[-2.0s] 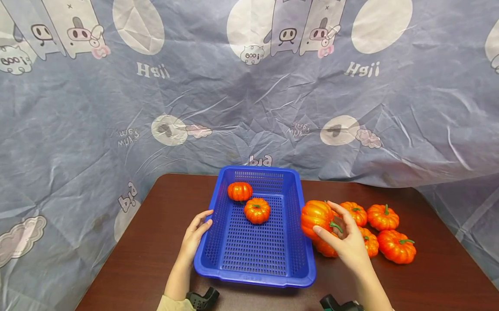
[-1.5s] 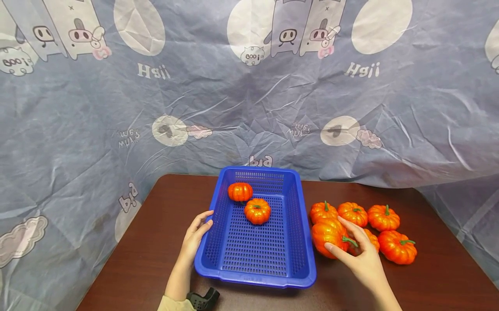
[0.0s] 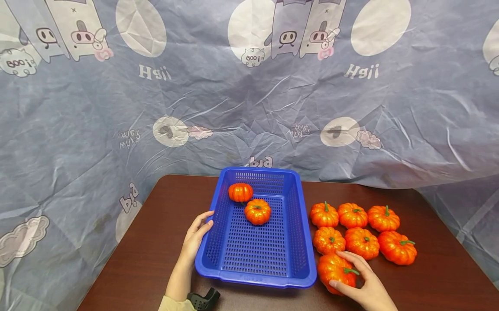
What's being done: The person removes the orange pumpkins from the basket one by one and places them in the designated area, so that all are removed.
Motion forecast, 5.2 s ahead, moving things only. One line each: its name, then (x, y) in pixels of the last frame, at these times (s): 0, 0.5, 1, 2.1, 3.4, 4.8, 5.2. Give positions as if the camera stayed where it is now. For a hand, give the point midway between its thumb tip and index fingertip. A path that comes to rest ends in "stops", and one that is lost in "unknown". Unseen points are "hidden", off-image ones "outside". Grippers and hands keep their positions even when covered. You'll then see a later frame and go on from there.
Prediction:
right hand: (340, 267) (338, 268) (338, 268) (337, 227) (283, 182) (259, 197) (258, 207)

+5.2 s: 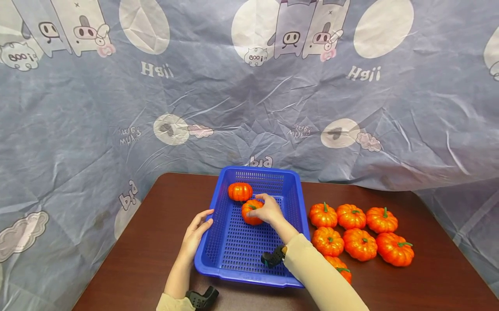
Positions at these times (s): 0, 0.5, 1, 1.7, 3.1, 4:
orange pumpkin: (253, 212) (251, 213) (251, 213) (250, 209) (290, 196) (351, 224)
right hand: (257, 206) (257, 211) (258, 211) (258, 206) (300, 193) (364, 223)

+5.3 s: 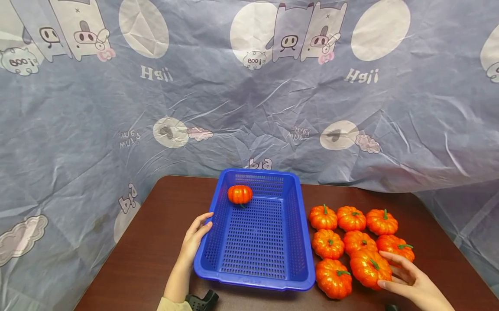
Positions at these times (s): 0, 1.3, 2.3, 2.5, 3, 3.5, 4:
orange pumpkin: (370, 269) (369, 279) stops
right hand: (386, 265) (386, 248) (332, 174) (313, 169) (279, 165) (258, 172) (252, 186)

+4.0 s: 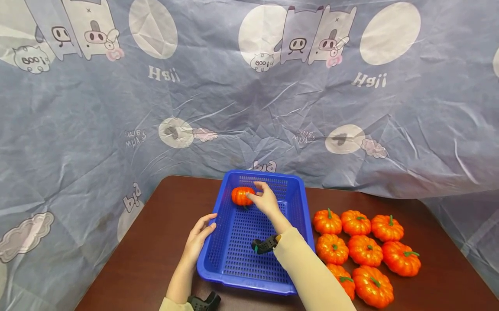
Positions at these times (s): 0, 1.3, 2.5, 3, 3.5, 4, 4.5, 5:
orange pumpkin: (243, 196) (242, 199) (254, 194) (262, 185) (290, 186) (326, 205) (361, 224) (391, 243)
right hand: (256, 188) (254, 198) (263, 187) (270, 178) (297, 178) (332, 195) (371, 217) (399, 234)

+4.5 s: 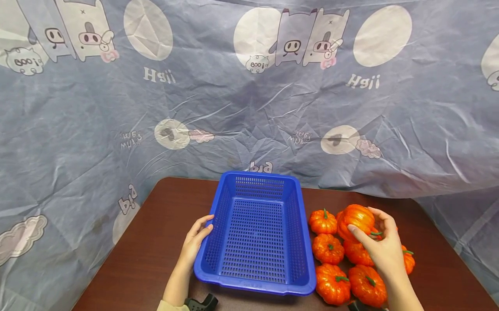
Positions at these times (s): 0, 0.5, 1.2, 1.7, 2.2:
orange pumpkin: (356, 223) (385, 241) (415, 268) (415, 282) (411, 289)
right hand: (366, 216) (393, 233) (426, 260) (424, 270) (412, 276)

